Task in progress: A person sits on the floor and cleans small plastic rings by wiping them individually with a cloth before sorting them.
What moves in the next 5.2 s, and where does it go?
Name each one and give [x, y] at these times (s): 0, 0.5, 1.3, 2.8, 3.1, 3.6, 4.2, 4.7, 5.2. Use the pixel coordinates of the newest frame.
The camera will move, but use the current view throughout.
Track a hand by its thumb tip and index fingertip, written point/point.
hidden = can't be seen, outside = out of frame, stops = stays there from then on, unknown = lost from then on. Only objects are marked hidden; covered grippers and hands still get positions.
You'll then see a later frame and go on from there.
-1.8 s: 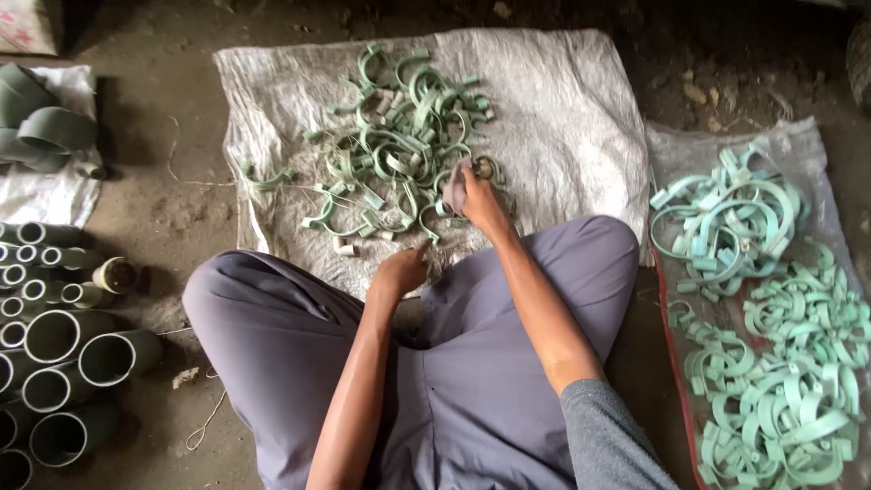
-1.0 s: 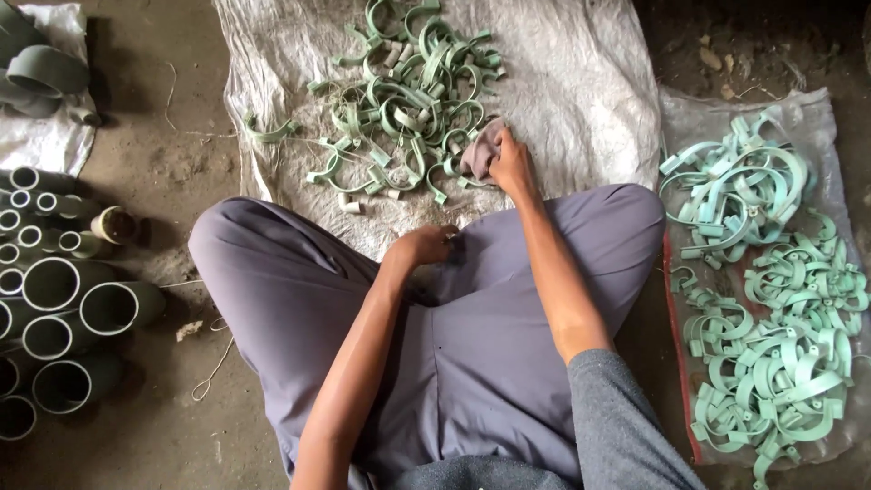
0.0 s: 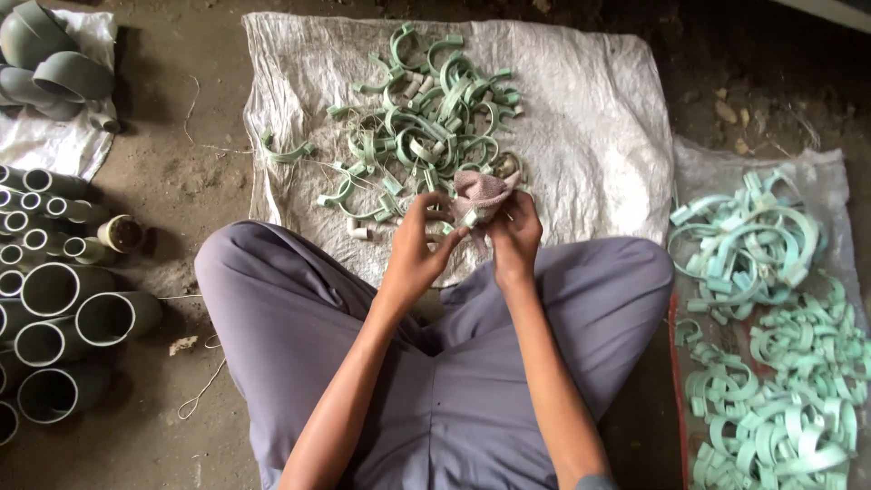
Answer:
pinkish-brown wiping cloth: [482, 192] [484, 186] [507, 206] [461, 244] [448, 189] [460, 191] [475, 212] [469, 228] [472, 228]
green plastic half-ring clamp: [470, 216] [443, 185] [466, 181] [453, 190] [442, 193] [448, 201] [459, 217] [449, 210] [460, 209]
left hand: [467, 227]/[448, 197] [452, 203]/[446, 192] [448, 206]/[444, 188] [441, 203]/[435, 192] [443, 204]/[437, 193] [449, 216]/[445, 203] [456, 235]/[456, 217] [445, 223]/[444, 209] [454, 230]/[455, 214]
right hand: [491, 206]/[503, 194] [495, 194]/[512, 179] [508, 196]/[520, 182] [449, 222]/[438, 208] [454, 216]/[446, 191] [460, 207]/[453, 177] [462, 200]/[465, 198] [469, 214]/[456, 185] [470, 204]/[469, 188]

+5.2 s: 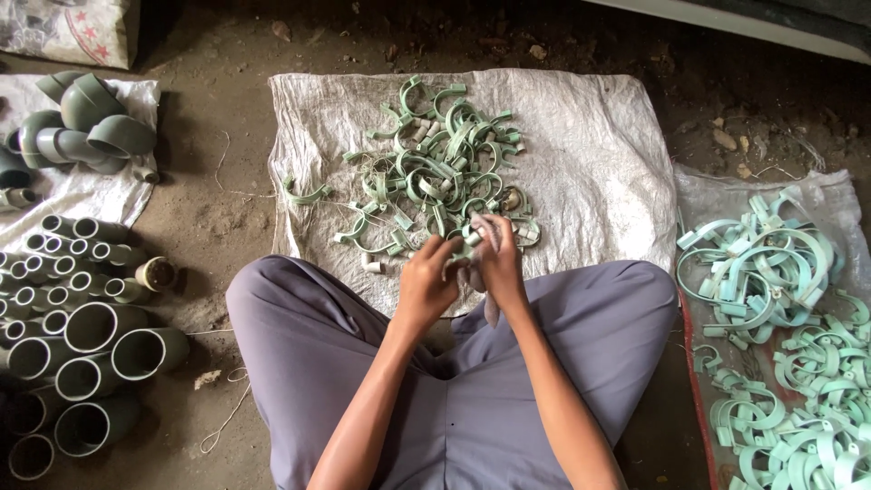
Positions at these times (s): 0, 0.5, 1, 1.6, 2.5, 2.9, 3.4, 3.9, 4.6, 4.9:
pinkish-brown wiping cloth: [480, 259] [487, 256] [481, 274] [490, 301] [497, 263] [483, 268] [476, 274] [485, 272] [488, 273] [476, 280]
green plastic half-ring clamp: [468, 241] [470, 251] [466, 255] [489, 266] [494, 261] [470, 247] [461, 243] [475, 249] [476, 254] [453, 247]
left hand: [463, 261]/[464, 246] [464, 267]/[469, 250] [462, 259]/[462, 245] [482, 275]/[492, 262] [482, 281]/[486, 271] [465, 264]/[472, 254] [461, 259]/[460, 243] [467, 274]/[480, 258] [476, 273]/[479, 255] [447, 252]/[447, 236]
right hand: [477, 236]/[476, 221] [483, 236]/[486, 223] [480, 248]/[481, 247] [497, 280]/[501, 266] [489, 236]/[484, 236] [485, 243]/[484, 225] [478, 244]/[473, 221] [490, 240]/[478, 228] [485, 250]/[475, 234] [476, 256]/[471, 229]

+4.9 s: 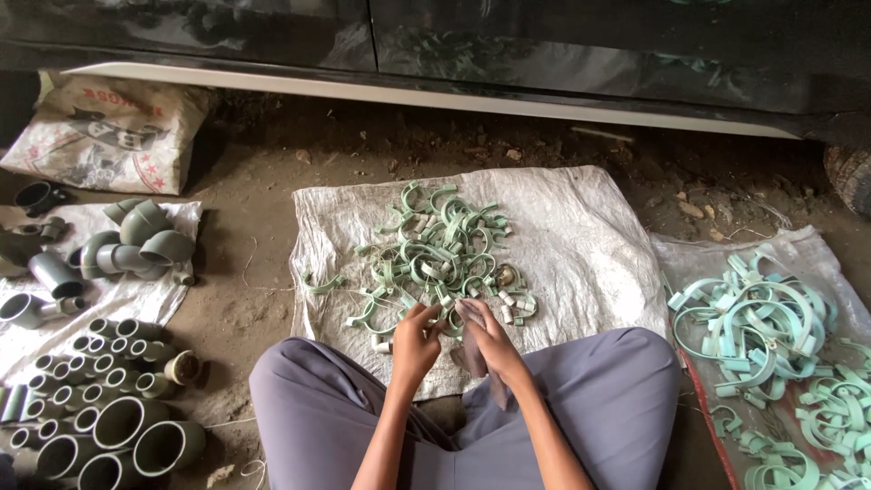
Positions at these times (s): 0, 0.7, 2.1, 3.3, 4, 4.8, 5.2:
pinkish-brown wiping cloth: [474, 347] [485, 343] [484, 343] [482, 347] [488, 341] [496, 341] [513, 324]
green plastic half-ring clamp: [450, 318] [482, 325] [470, 313] [465, 313] [472, 311] [482, 324] [466, 311]
left hand: [446, 323]/[445, 309] [474, 337]/[479, 328] [464, 331]/[467, 320] [457, 328]/[461, 314] [463, 333]/[469, 320] [473, 339]/[480, 325] [451, 315]/[444, 298]
right hand: [471, 325]/[465, 302] [476, 318]/[472, 315] [476, 326]/[467, 315] [474, 319]/[477, 301] [480, 315]/[477, 336] [503, 293]/[490, 319] [522, 288]/[522, 287]

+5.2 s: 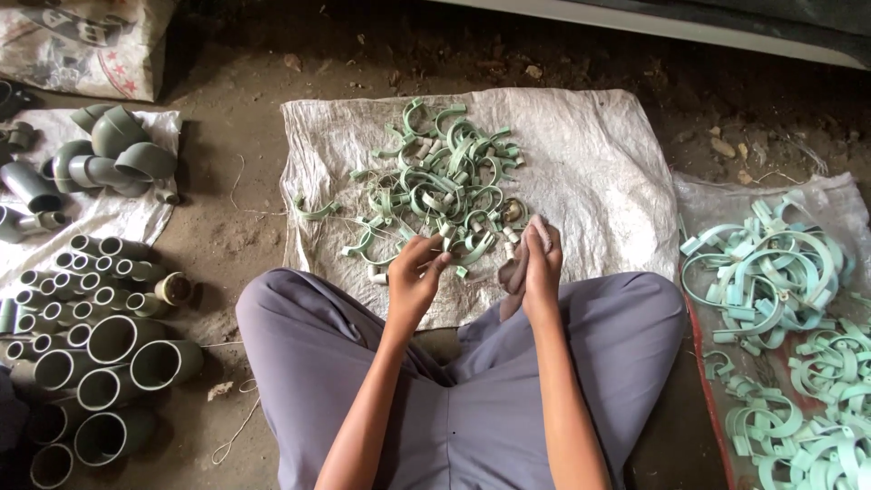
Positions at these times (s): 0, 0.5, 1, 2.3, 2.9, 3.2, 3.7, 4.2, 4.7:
pinkish-brown wiping cloth: [519, 265] [480, 260] [467, 257] [457, 261] [474, 276] [491, 284] [488, 270] [477, 263] [474, 271]
green plastic half-ring clamp: [470, 250] [456, 249] [453, 266] [445, 270] [459, 254] [472, 253] [469, 252] [453, 247] [455, 249]
left hand: [452, 254]/[446, 236] [461, 256]/[457, 239] [468, 273]/[462, 253] [458, 266]/[458, 261] [460, 268]/[460, 251] [464, 267]/[465, 246] [460, 265]/[459, 251] [438, 255]/[443, 242] [440, 255]/[447, 249]
right hand: [532, 228]/[532, 226] [486, 254]/[487, 255] [475, 255]/[470, 253] [471, 258]/[456, 255] [477, 251]/[468, 242] [499, 241]/[495, 231] [495, 260]/[490, 239] [479, 264]/[469, 246] [475, 261]/[467, 243]

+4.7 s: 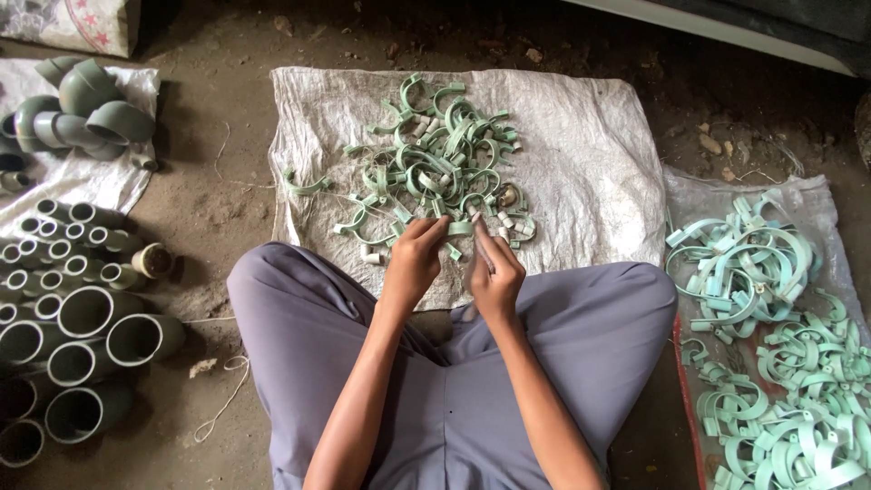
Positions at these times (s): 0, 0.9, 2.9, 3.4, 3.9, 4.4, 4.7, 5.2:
pinkish-brown wiping cloth: [479, 250] [466, 257] [469, 266] [466, 266] [469, 254] [476, 249] [478, 242] [481, 234]
green plastic half-ring clamp: [460, 227] [455, 227] [447, 240] [443, 247] [447, 236] [466, 225] [468, 218] [461, 203]
left hand: [443, 234]/[451, 228] [453, 250]/[458, 244] unknown
right hand: [479, 240]/[473, 222] [474, 241]/[468, 219] [461, 255]/[459, 238] [461, 261]/[453, 245] [469, 250]/[461, 228] [482, 235]/[487, 215] [481, 226]/[492, 203] [503, 223]/[495, 209]

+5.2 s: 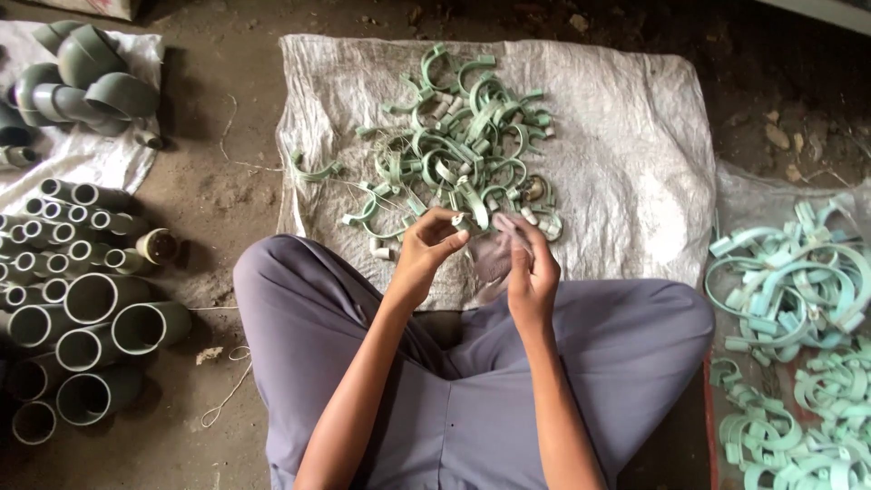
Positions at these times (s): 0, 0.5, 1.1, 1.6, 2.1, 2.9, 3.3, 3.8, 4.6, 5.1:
pinkish-brown wiping cloth: [494, 250] [469, 243] [497, 255] [485, 264] [490, 273] [501, 274] [496, 280] [526, 279] [512, 288] [516, 287]
green plastic half-ring clamp: [475, 208] [475, 224] [480, 228] [470, 229] [481, 235] [485, 243] [479, 261] [478, 225] [501, 244] [498, 244]
left hand: [467, 234]/[461, 220] [474, 244]/[469, 227] [476, 249]/[471, 228] [474, 246]/[465, 224] [481, 258]/[474, 235] [485, 270]/[481, 247] [478, 276]/[472, 259] [464, 256]/[466, 235] [475, 258]/[487, 236] [476, 254]/[483, 209]
right hand: [520, 240]/[512, 223] [478, 248]/[468, 249] [499, 256]/[495, 254] [486, 265]/[478, 267] [482, 263]/[478, 255] [495, 261]/[491, 263] [494, 265]/[492, 265] [551, 242]/[551, 249] [527, 239]/[529, 217] [527, 247]/[530, 226]

